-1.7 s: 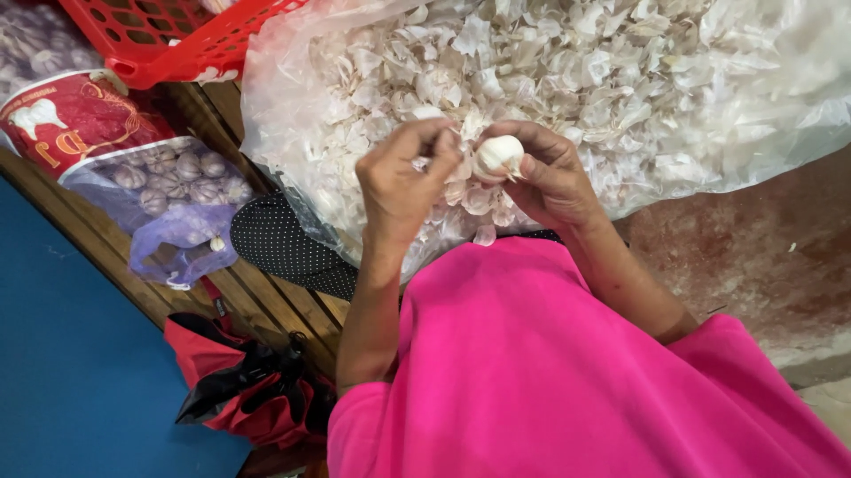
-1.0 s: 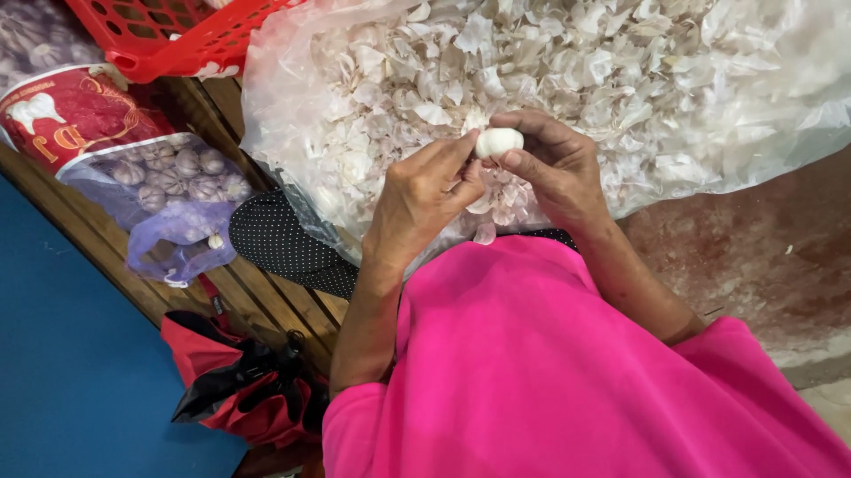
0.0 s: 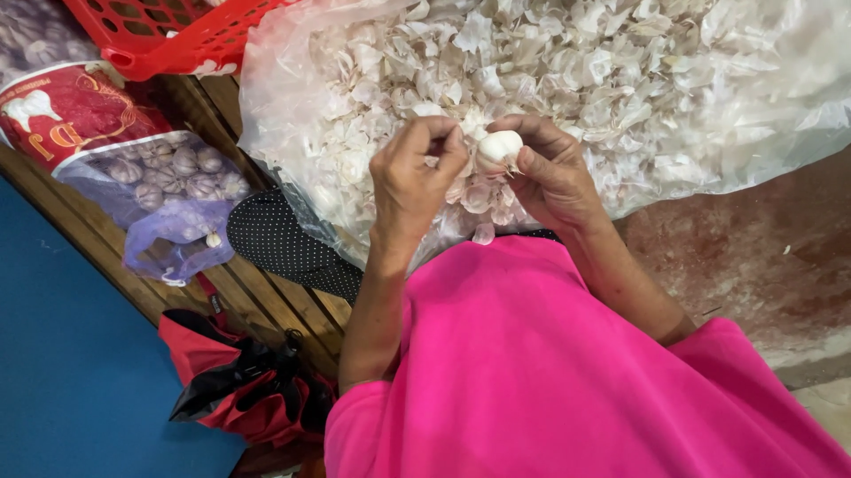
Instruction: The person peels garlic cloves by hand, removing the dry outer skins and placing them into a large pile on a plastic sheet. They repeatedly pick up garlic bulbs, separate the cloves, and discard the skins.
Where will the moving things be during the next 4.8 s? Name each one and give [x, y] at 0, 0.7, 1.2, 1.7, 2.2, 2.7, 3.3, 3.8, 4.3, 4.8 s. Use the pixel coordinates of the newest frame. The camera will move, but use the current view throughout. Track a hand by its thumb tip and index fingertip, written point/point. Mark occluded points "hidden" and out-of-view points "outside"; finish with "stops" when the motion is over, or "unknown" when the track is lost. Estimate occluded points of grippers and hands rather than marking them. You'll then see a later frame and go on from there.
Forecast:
left hand: [457, 135]/[454, 135] [489, 169]/[482, 133] [484, 173]/[482, 172] [477, 157]/[481, 148] [485, 147]/[492, 135] [444, 135]/[430, 155] [524, 173]/[509, 124] [476, 161]/[475, 135] [464, 157]/[473, 142] [466, 164]/[469, 145]
right hand: [517, 151]/[501, 124] [510, 144]/[491, 122] [493, 169]/[501, 138] [513, 157]/[511, 132] [505, 175]/[508, 130] [531, 159]/[497, 127] [532, 122]/[494, 126] [517, 135]/[492, 158] [496, 163]/[491, 160] [504, 163]/[492, 151]

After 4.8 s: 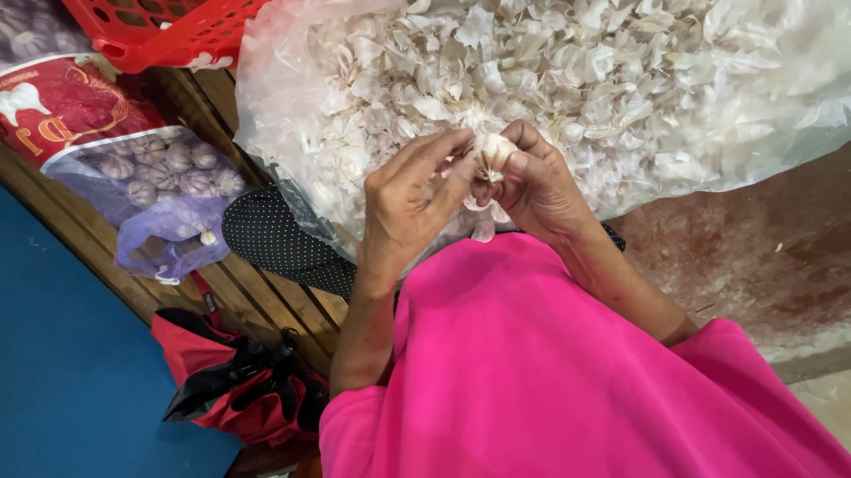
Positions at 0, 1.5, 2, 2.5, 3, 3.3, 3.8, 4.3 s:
white garlic bulb: [493, 155] [499, 176] [499, 176] [495, 193] [495, 171] [489, 174] [490, 174] [494, 154]
left hand: [469, 160]/[472, 141] [483, 176]/[484, 173] [492, 191]/[489, 160] [459, 137]/[446, 145] [476, 182]/[478, 174] [461, 164]/[467, 159] [466, 145]/[468, 143] [484, 178]/[481, 138]
right hand: [506, 160]/[493, 147] [493, 207]/[489, 166] [490, 213]/[490, 149] [494, 228]/[497, 169] [486, 201]/[495, 149] [484, 207]/[491, 152] [498, 197]/[494, 143] [506, 174]/[497, 134]

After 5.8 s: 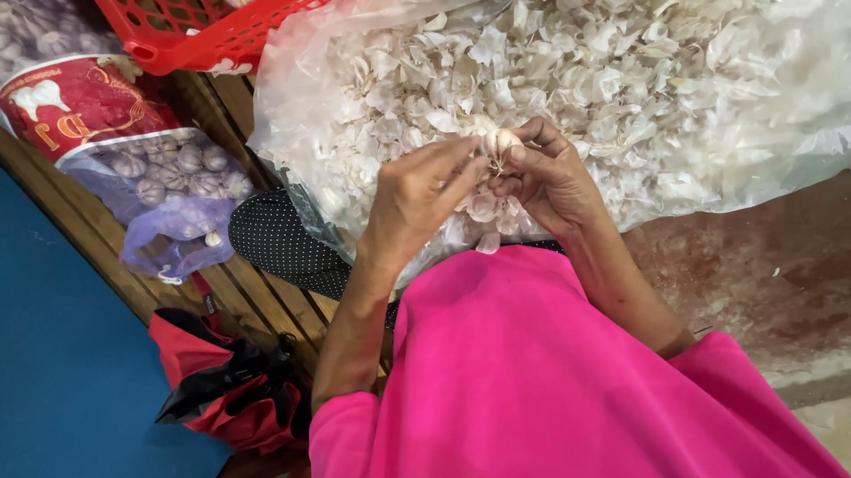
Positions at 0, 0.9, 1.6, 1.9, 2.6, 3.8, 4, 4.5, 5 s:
white garlic bulb: [500, 146] [508, 142] [513, 146] [512, 149] [509, 165] [509, 169] [508, 173] [512, 173] [515, 174]
left hand: [475, 163]/[479, 144] [482, 148]/[482, 154] [495, 164]/[491, 161] [480, 148]/[481, 156] [493, 179]/[497, 152] [487, 172]/[484, 181] [487, 162]/[486, 165] [488, 180]/[492, 181] [495, 169]/[498, 162]
right hand: [510, 153]/[514, 141] [503, 158]/[524, 143] [514, 156]/[524, 134] [518, 157]/[522, 134] [509, 183]/[514, 141] [518, 173]/[505, 146] [519, 180]/[504, 148] [512, 189]/[502, 149] [519, 193]/[508, 149]

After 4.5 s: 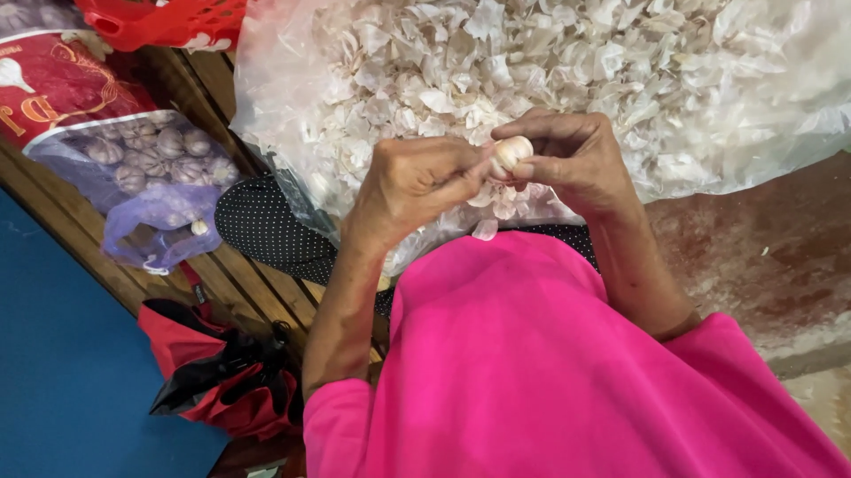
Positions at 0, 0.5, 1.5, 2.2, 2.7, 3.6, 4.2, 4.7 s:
white garlic bulb: [511, 157] [514, 158] [497, 123] [437, 165] [435, 173] [462, 142] [477, 150] [489, 135]
left hand: [486, 165]/[491, 166] [494, 153]/[497, 145] [489, 153]/[468, 102] [439, 192]/[436, 127] [459, 196]/[456, 148] [463, 173]/[446, 118] [456, 166]/[453, 137] [471, 149]/[474, 141]
right hand: [511, 173]/[500, 131] [517, 177]/[506, 131] [511, 143]/[516, 106] [458, 175]/[454, 141] [460, 182]/[441, 186] [472, 148]/[462, 103] [472, 169]/[480, 122] [485, 156]/[493, 111]

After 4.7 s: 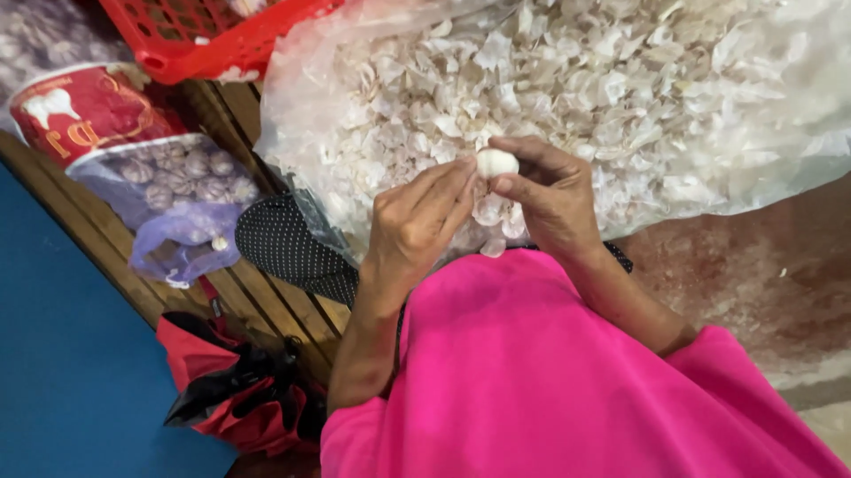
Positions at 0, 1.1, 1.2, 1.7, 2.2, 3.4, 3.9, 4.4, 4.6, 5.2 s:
white garlic bulb: [496, 165] [511, 160] [510, 166] [508, 173] [504, 167] [486, 164] [477, 162] [488, 163] [491, 166] [488, 176]
left hand: [479, 178]/[482, 170] [494, 183]/[491, 155] [492, 187]/[492, 164] [486, 181]/[480, 189] [482, 184]/[487, 177] [440, 163]/[437, 156] [473, 170]/[474, 164] [465, 170]/[468, 150] [469, 179]/[470, 155] [458, 182]/[465, 181]
right hand: [493, 182]/[500, 141] [523, 161]/[514, 128] [518, 172]/[514, 135] [499, 183]/[509, 144] [519, 171]/[508, 141] [509, 156]/[479, 147] [487, 163]/[479, 151] [488, 187]/[485, 132] [494, 192]/[500, 135] [496, 203]/[500, 155]

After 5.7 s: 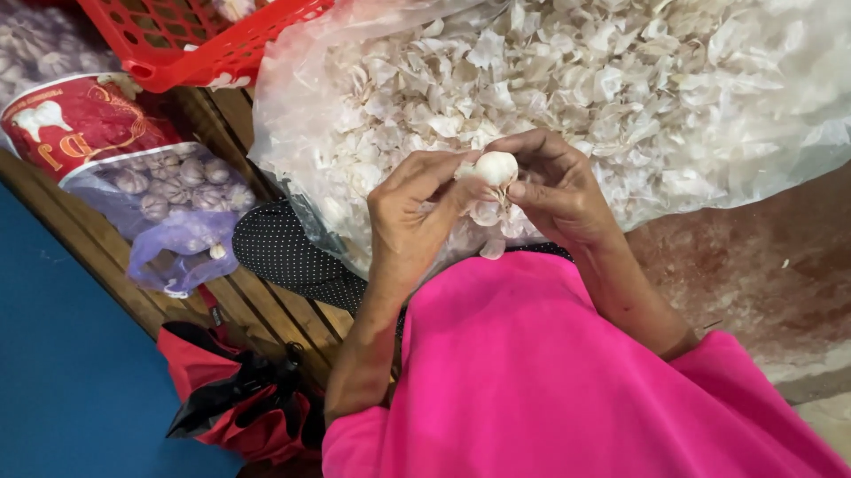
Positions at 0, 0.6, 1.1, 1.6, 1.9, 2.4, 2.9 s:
left hand: [482, 180]/[473, 155] [452, 170]/[445, 171] [488, 194]/[484, 179] [486, 189]/[484, 178] [470, 168]/[481, 161] [471, 160]/[473, 156] [466, 170]/[465, 142]
right hand: [508, 191]/[502, 145] [504, 181]/[491, 144] [498, 191]/[493, 150] [499, 190]/[494, 148] [499, 186]/[501, 143] [503, 192]/[511, 151] [509, 182]/[516, 134]

